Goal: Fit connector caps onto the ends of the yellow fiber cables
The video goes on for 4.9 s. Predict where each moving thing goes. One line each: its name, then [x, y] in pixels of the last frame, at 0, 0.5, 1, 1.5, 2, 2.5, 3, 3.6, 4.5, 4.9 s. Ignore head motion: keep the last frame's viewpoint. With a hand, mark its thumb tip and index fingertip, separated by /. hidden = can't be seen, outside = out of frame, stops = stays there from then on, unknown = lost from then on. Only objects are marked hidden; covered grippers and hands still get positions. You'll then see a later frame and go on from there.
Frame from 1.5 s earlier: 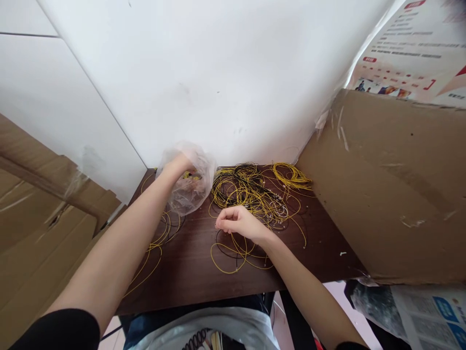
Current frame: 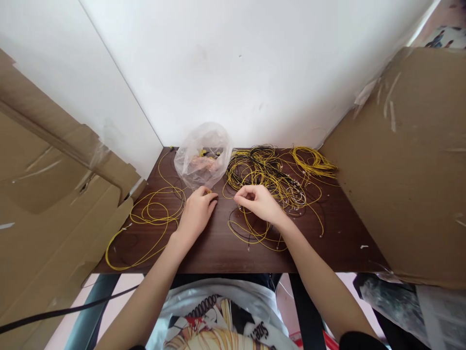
left hand: [215, 200]/[219, 196] [216, 206]/[217, 194] [203, 203]/[209, 201] [210, 205]/[211, 202] [219, 206]/[222, 203] stops

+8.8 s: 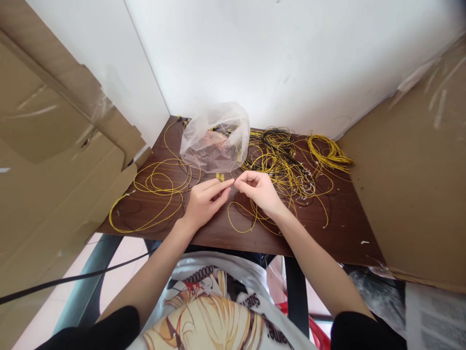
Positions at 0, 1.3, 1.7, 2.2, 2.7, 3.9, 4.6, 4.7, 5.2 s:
left hand: [229, 190]/[238, 182] [229, 185]/[228, 180] [229, 183]/[228, 179] [229, 185]/[229, 180] [229, 187]/[230, 183] [228, 184]/[227, 180] stops

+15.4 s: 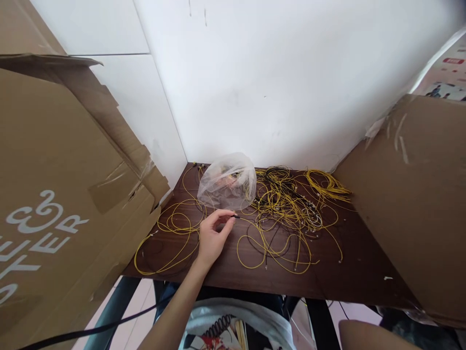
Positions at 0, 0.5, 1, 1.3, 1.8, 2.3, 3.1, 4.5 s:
looped yellow fiber cable: [259, 247] [260, 247] [261, 247] [261, 247] [260, 250] [248, 248] [248, 251] [247, 253]
black connector: [236, 216] [237, 216] [238, 215] [239, 215] [237, 215] [226, 211] [233, 215] [237, 220]
left hand: [235, 219]/[235, 216] [235, 219]/[236, 215] [237, 218]/[237, 215] [237, 218]/[238, 214] [237, 219]/[236, 212] [227, 212]/[224, 206] [235, 216]/[233, 209] [238, 220]/[236, 214]

